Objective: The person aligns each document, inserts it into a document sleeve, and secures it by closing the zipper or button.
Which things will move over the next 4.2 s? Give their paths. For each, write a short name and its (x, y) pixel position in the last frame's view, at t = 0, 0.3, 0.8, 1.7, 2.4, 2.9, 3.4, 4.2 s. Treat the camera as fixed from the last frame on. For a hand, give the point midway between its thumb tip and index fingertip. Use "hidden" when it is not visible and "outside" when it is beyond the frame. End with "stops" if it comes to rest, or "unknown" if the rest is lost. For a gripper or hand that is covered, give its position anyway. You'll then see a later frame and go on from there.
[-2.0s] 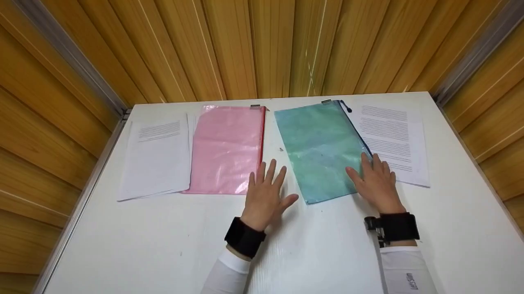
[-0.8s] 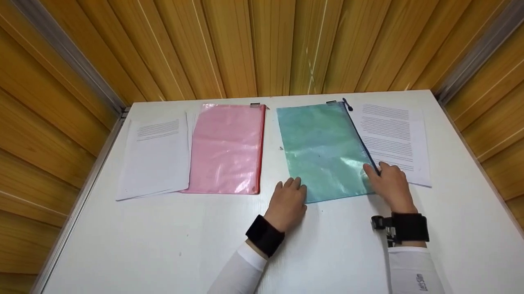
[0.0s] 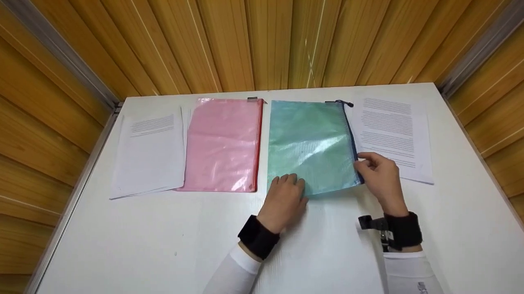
green document sleeve with blue zipper: (312, 147) (303, 148) (298, 152) (298, 149) (309, 151) (302, 161) (294, 157) (294, 150)
left hand: (306, 198) (324, 195) (336, 191) (321, 174) (287, 164) (272, 162) unknown
right hand: (362, 161) (349, 164) (338, 172) (341, 160) (366, 152) (373, 148) (379, 147) (385, 148)

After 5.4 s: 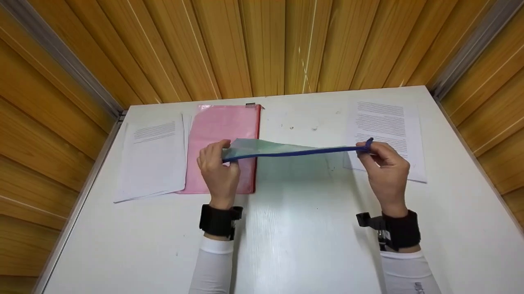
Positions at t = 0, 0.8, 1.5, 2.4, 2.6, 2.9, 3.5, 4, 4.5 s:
green document sleeve with blue zipper: (293, 149) (287, 153) (277, 158) (276, 159) (274, 159) stops
left hand: (235, 150) (290, 160) (334, 161) (341, 162) (338, 166) (335, 166) (330, 164) (325, 165) (316, 167)
right hand: (363, 152) (350, 156) (343, 158) (339, 164) (335, 167) (331, 170) (330, 166) stops

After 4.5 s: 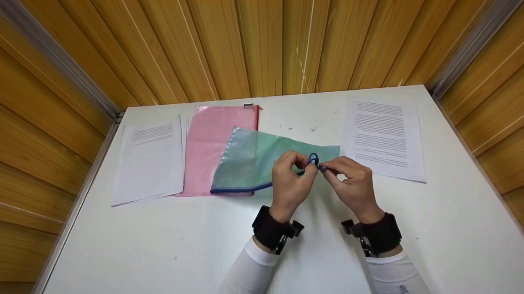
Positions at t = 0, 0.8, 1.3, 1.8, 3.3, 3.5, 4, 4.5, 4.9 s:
green document sleeve with blue zipper: (269, 158) (269, 158) (270, 157) (271, 156) (282, 153) (282, 153) (283, 154) (288, 152) (290, 151)
left hand: (315, 168) (316, 166) (315, 166) (315, 165) (311, 165) (310, 164) (310, 163) (305, 161) (302, 159)
right hand: (326, 170) (330, 166) (332, 164) (332, 163) (342, 161) (343, 161) (345, 161) (353, 159) (355, 158)

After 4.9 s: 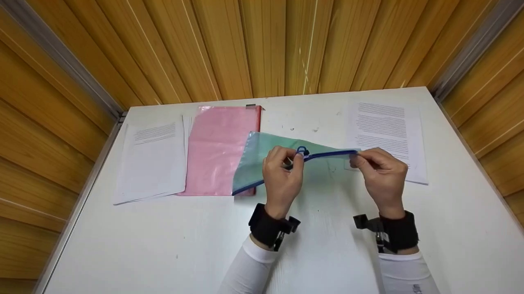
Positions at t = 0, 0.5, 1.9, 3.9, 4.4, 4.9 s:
green document sleeve with blue zipper: (292, 151) (294, 151) (300, 152) (303, 149) (306, 148) (308, 149)
left hand: (304, 159) (300, 158) (284, 154) (269, 151) (264, 150) unknown
right hand: (357, 159) (360, 158) (373, 156) (377, 153) stops

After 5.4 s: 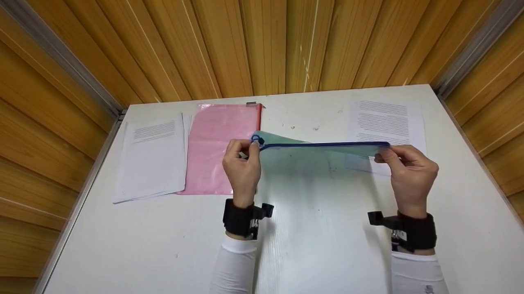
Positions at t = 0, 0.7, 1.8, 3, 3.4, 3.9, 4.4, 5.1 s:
green document sleeve with blue zipper: (311, 147) (315, 147) (322, 147) (322, 147) (322, 147) (322, 146) (324, 146) (329, 143)
left hand: (260, 148) (255, 147) (240, 145) (237, 144) (237, 144) (237, 144) (234, 145) (240, 148)

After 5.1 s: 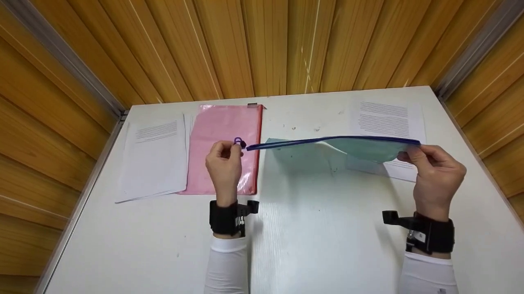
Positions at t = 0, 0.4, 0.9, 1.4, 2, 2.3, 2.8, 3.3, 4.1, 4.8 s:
green document sleeve with blue zipper: (330, 144) (338, 138) (341, 135) (332, 187) (336, 191) (337, 180) (333, 181) (323, 164) (309, 162) (311, 169)
left hand: (242, 149) (253, 151) (266, 156) (288, 166) (296, 163) (293, 161) (292, 159) (279, 148) (267, 145) (271, 155)
right hand: (413, 148) (418, 146) (425, 144) (419, 145) (410, 145) (411, 143) (406, 140) (382, 148) (359, 155) (358, 155)

